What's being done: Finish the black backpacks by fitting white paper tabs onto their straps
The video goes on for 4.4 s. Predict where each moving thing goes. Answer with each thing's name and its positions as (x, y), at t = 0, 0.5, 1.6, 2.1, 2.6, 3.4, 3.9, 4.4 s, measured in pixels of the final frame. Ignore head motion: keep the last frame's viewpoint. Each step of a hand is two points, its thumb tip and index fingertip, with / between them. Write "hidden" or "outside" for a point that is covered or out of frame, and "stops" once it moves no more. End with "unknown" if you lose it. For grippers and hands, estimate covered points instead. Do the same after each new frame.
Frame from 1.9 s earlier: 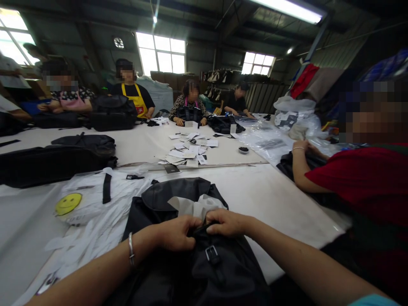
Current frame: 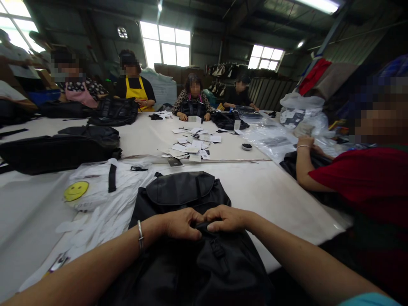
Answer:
black backpack: (191, 242) (189, 240) (188, 235) (186, 216) (191, 228) (182, 224) (188, 231) (190, 227)
left hand: (196, 238)/(194, 235) (196, 207)/(192, 203) (200, 195)/(195, 197) (199, 194)/(196, 197) (213, 281)/(228, 257) unknown
right hand: (209, 231)/(209, 230) (206, 219)/(204, 217) (205, 218)/(209, 222) (200, 216)/(201, 217) (205, 205)/(211, 211) (233, 248)/(218, 230) (226, 203)/(223, 211) (198, 195)/(204, 200)

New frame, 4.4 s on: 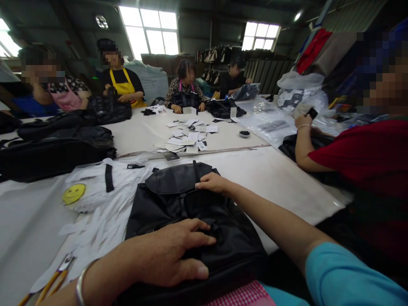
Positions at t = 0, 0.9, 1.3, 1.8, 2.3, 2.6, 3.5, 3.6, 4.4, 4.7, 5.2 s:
black backpack: (188, 219) (195, 222) (193, 224) (191, 226) stops
left hand: (206, 277)/(219, 242) (227, 226)/(218, 224) (223, 230)/(211, 226) (221, 229)/(210, 221) (221, 227)/(211, 220) (222, 225)/(213, 221) (222, 222)/(217, 230) stops
right hand: (196, 187)/(203, 191) (216, 203)/(210, 201) (216, 204)/(214, 203) (218, 216)/(221, 215) (227, 233)/(215, 222) (214, 209)/(218, 217) (219, 193)/(218, 204) (219, 193)/(218, 203) (216, 191)/(217, 202) (215, 191)/(217, 203) (221, 202)/(223, 212)

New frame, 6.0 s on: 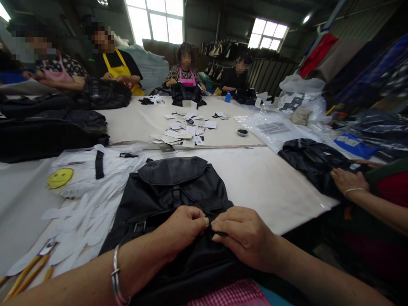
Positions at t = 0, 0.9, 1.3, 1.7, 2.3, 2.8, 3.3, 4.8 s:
black backpack: (178, 219) (163, 226) (160, 227) (172, 217) (172, 217) (170, 219) (168, 223) (171, 220)
left hand: (208, 221)/(205, 230) (114, 251)/(129, 232) (109, 254)/(115, 249) (179, 221)/(183, 223) (204, 219)/(201, 226) (204, 215)/(195, 226) (204, 217)/(195, 228) (201, 219)/(195, 224)
right hand: (217, 239)/(211, 234) (218, 243)/(204, 242) (216, 246)/(202, 240) (214, 224)/(215, 222) (211, 233)/(219, 232) (211, 233)/(216, 235) (210, 236)/(217, 238) (203, 211)/(199, 203)

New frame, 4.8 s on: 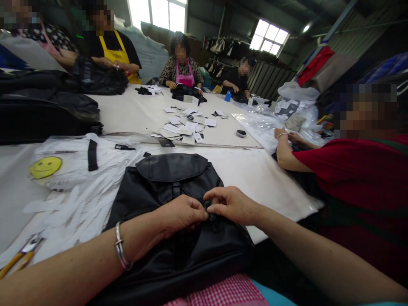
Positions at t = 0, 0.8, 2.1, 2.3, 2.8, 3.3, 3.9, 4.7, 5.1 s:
left hand: (208, 218)/(201, 222) (207, 215)/(205, 220) (209, 223)/(209, 227) (211, 221)/(211, 224) (209, 222)/(210, 227) (210, 218)/(214, 216) (208, 221)/(209, 227) (204, 224)/(214, 212) (159, 192)/(159, 183)
right hand: (209, 210)/(205, 201) (212, 206)/(204, 204) (211, 210)/(205, 208) (214, 210)/(209, 211) (219, 218)/(219, 222) (219, 227)/(221, 228) (220, 229)/(215, 232) (231, 246)/(229, 251) (231, 239)/(215, 213)

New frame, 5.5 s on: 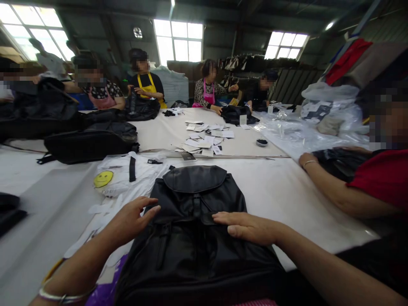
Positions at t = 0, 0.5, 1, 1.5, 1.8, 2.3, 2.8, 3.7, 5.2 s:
black backpack: (198, 234) (195, 230) (197, 224) (196, 219) (195, 213) (194, 217) (195, 210) (196, 199) (195, 206)
black and white hang tag: (188, 156) (188, 156) (188, 156) (188, 156) (188, 156) (188, 156) (188, 156) (196, 148) (192, 163)
left hand: (160, 207)/(159, 202) (170, 194)/(171, 183) (154, 203)/(153, 194) (173, 179)/(174, 174) (189, 166)/(188, 168) (186, 176)/(182, 177) (194, 173)/(192, 173) (191, 165)/(190, 166) (189, 162)/(188, 163)
right hand: (231, 226)/(217, 215) (209, 192)/(207, 178) (211, 194)/(209, 180) (208, 181)/(208, 176) (199, 173)/(202, 166) (210, 188)/(201, 181) (207, 185)/(200, 181) (202, 143)/(202, 139) (203, 156)/(200, 153)

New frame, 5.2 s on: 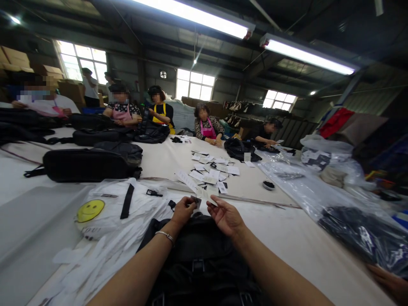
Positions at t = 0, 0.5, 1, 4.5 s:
black backpack: (199, 272) (199, 272) (199, 272) (208, 250)
left hand: (197, 203)/(194, 203) (196, 203)/(195, 205) (195, 205)/(194, 207) (198, 211)/(196, 213)
right hand: (216, 202)/(213, 197) (220, 198)/(217, 194) (213, 209)/(211, 201) (206, 205)/(206, 203)

